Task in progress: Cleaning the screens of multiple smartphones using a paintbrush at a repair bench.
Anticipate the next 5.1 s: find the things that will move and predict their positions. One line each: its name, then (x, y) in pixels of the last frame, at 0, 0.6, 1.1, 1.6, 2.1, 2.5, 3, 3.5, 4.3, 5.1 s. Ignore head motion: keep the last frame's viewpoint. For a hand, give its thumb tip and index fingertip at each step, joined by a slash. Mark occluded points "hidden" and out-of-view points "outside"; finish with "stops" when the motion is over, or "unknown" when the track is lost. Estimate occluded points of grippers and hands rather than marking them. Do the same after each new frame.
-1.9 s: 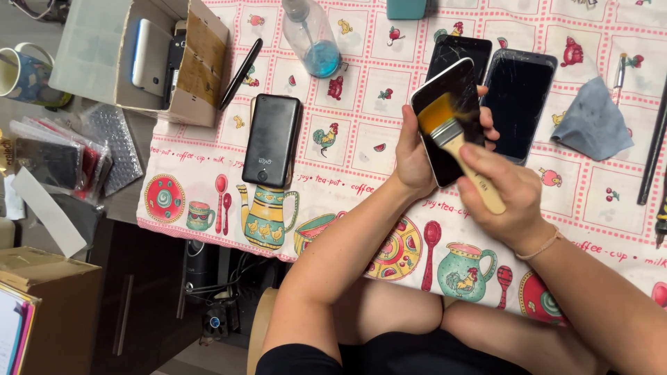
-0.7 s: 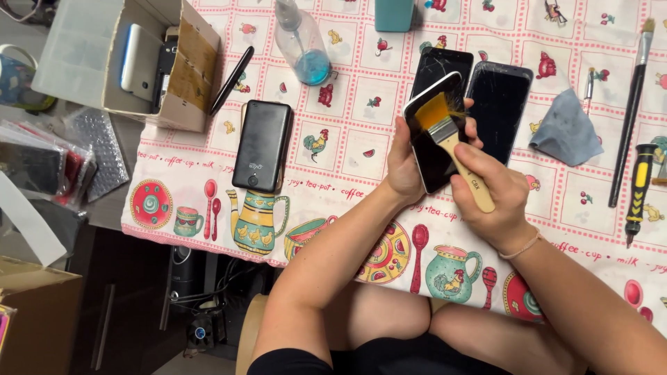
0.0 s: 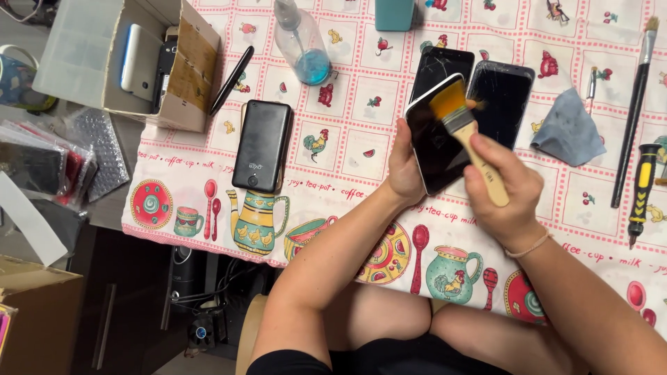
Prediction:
wide paintbrush with wooden handle: (470, 141) (448, 155) (450, 155) (483, 135) (469, 153) (508, 132) (461, 159) (437, 175) (454, 155) (433, 178)
teal smartphone with red heart: (442, 134) (444, 136) (448, 138) (448, 143) (418, 119) (441, 112) (381, 91) (378, 96) (378, 93) (388, 95)
left hand: (402, 125)/(466, 106) (398, 123)/(477, 108) (409, 124)/(482, 113) (411, 121)/(469, 116) (399, 111)/(429, 94) (458, 139)/(476, 96) (343, 101)/(419, 86) (341, 101)/(403, 64) (343, 97)/(417, 79) (351, 106)/(428, 89)
right hand: (469, 168)/(475, 140) (451, 185)/(457, 157) (454, 182)/(462, 158) (481, 164)/(494, 135) (437, 189)/(449, 163) (491, 153)/(496, 145) (458, 179)/(454, 150) (447, 197)/(433, 171) (460, 173)/(453, 144) (442, 196)/(430, 170)

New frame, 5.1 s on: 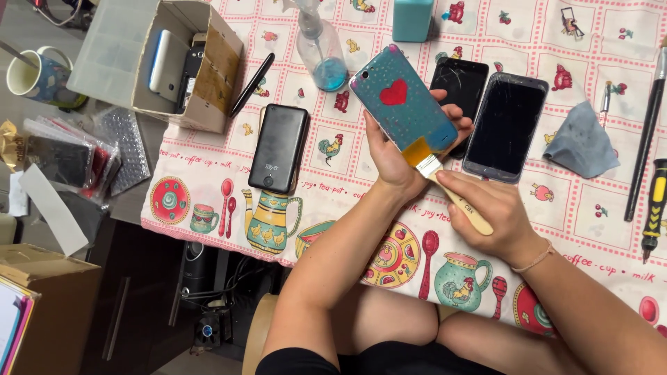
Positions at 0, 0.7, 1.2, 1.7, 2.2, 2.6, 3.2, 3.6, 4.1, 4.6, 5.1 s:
wide paintbrush with wooden handle: (444, 184) (468, 166) (449, 180) (448, 183) (468, 165) (461, 173) (457, 175) (461, 172) (455, 178) (456, 180) (469, 167)
teal smartphone with red heart: (403, 103) (410, 108) (411, 109) (416, 107) (414, 109) (418, 110) (423, 112) (428, 114) (431, 116) (434, 119) (434, 120)
left hand: (367, 112)/(443, 98) (374, 111)/(451, 94) (375, 112)/(452, 95) (379, 112)/(459, 99) (378, 117)/(458, 101) (381, 117)/(460, 113) (386, 120)/(463, 115) (391, 118)/(470, 115) (392, 119)/(468, 100) (394, 121)/(474, 107) (395, 125)/(473, 109)
right hand: (453, 202)/(442, 176) (473, 186)/(464, 155) (453, 201)/(442, 173) (451, 203)/(440, 177) (472, 184)/(469, 155) (464, 194)/(459, 166) (464, 194)/(459, 166) (466, 192)/(461, 165) (460, 200)/(453, 170) (460, 202)/(452, 172) (471, 192)/(467, 162)

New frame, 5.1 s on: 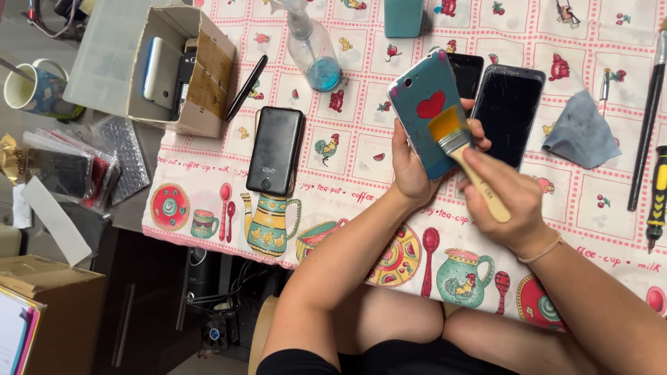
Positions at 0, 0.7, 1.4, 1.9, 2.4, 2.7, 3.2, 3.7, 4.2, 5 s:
wide paintbrush with wooden handle: (467, 161) (454, 176) (471, 160) (476, 156) (443, 179) (448, 173) (463, 162) (451, 168) (472, 158) (453, 175)
teal smartphone with red heart: (430, 115) (434, 117) (436, 117) (436, 123) (436, 136) (436, 137) (436, 139) (440, 138) (444, 144) (448, 145)
left hand: (391, 121)/(470, 102) (392, 123)/(475, 105) (395, 123)/(476, 105) (403, 122)/(475, 100) (379, 118)/(464, 111) (379, 121)/(462, 108) (385, 119)/(466, 113) (391, 118)/(469, 114) (389, 125)/(473, 116) (396, 125)/(478, 120)
right hand: (470, 186)/(465, 156) (458, 198)/(451, 168) (474, 184)/(474, 150) (477, 177)/(477, 146) (446, 200)/(440, 174) (453, 194)/(446, 169) (462, 183)/(460, 154) (456, 189)/(449, 162) (468, 181)/(468, 145) (452, 202)/(446, 169)

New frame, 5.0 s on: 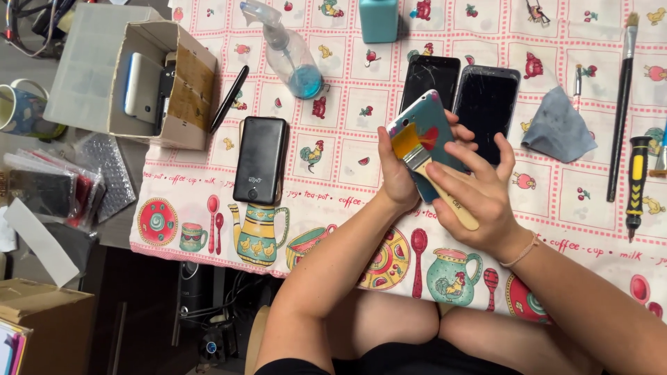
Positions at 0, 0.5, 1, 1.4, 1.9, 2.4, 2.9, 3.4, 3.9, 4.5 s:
wide paintbrush with wooden handle: (432, 175) (435, 173) (455, 158) (440, 170) (454, 159) (503, 155) (466, 187) (513, 160) (497, 173) (495, 183)
teal smartphone with red heart: (427, 146) (428, 148) (425, 147) (429, 148) (434, 151) (441, 161) (444, 161) (428, 168) (423, 160) (408, 135)
left hand: (376, 129)/(454, 119) (380, 132)/(458, 123) (383, 131)/(455, 120) (386, 132)/(459, 125) (392, 132)/(462, 127) (411, 147)/(475, 144) (412, 151)/(480, 133) (415, 117)/(460, 132) (412, 114)/(442, 121) (372, 96)/(417, 81)
right hand: (434, 201)/(426, 170) (438, 198)/(433, 166) (454, 179)/(454, 150) (444, 194)/(440, 166) (456, 183)/(456, 154) (510, 184)/(505, 145) (476, 214)/(463, 179) (527, 183)/(517, 154) (512, 195)/(495, 168) (514, 202)/(489, 172)

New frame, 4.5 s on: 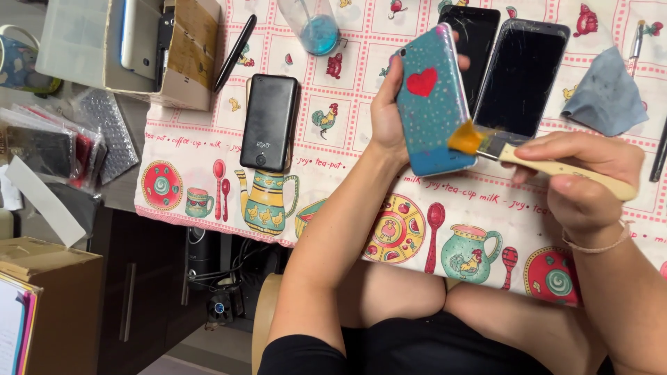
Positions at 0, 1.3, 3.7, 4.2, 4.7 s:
wide paintbrush with wooden handle: (534, 160) (460, 201) hidden hidden outside
teal smartphone with red heart: (436, 101) (420, 109) (262, 121) stops
dark gray smartphone with cracked black screen: (472, 48) (472, 48) (472, 48) (464, 35) (450, 55)
left hand: (399, 54)/(452, 37) (424, 51)/(443, 91) (383, 73)/(361, 41) (484, 81)/(432, 45) (470, 84)/(419, 57)
right hand: (555, 183)/(526, 148) (473, 218)/(452, 199) unknown

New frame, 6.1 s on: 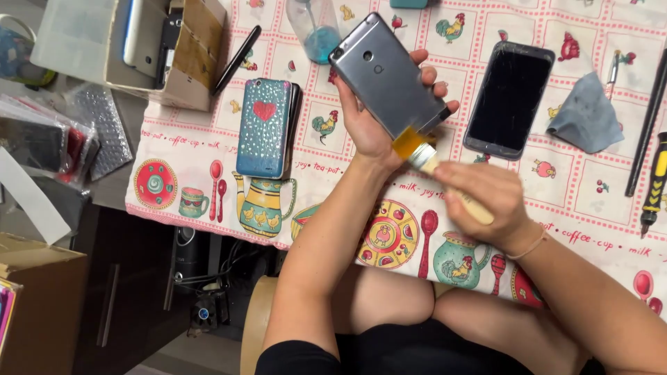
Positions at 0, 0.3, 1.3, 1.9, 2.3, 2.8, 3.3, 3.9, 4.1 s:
wide paintbrush with wooden handle: (442, 175) (444, 166) (462, 147) (443, 162) (469, 137) (458, 146) (448, 151) (474, 136) (456, 147)
dark gray smartphone with cracked black screen: (390, 80) (391, 81) (408, 82) (410, 84) (408, 87) (417, 89) (421, 92) stops
left hand: (334, 73)/(422, 56) (338, 74)/(426, 55) (355, 80)/(450, 59) (359, 84)/(449, 66) (360, 84)/(449, 67) (365, 84)/(457, 72) (370, 87)/(462, 79) (375, 89)/(465, 84) (374, 90)/(464, 86)
right hand: (453, 186)/(440, 170) (458, 179)/(447, 163) (470, 163)/(463, 146) (446, 182)/(437, 163) (465, 164)/(458, 142) (456, 169)/(448, 147) (455, 169)/(447, 149) (473, 158)/(469, 136) (458, 170)/(453, 149)

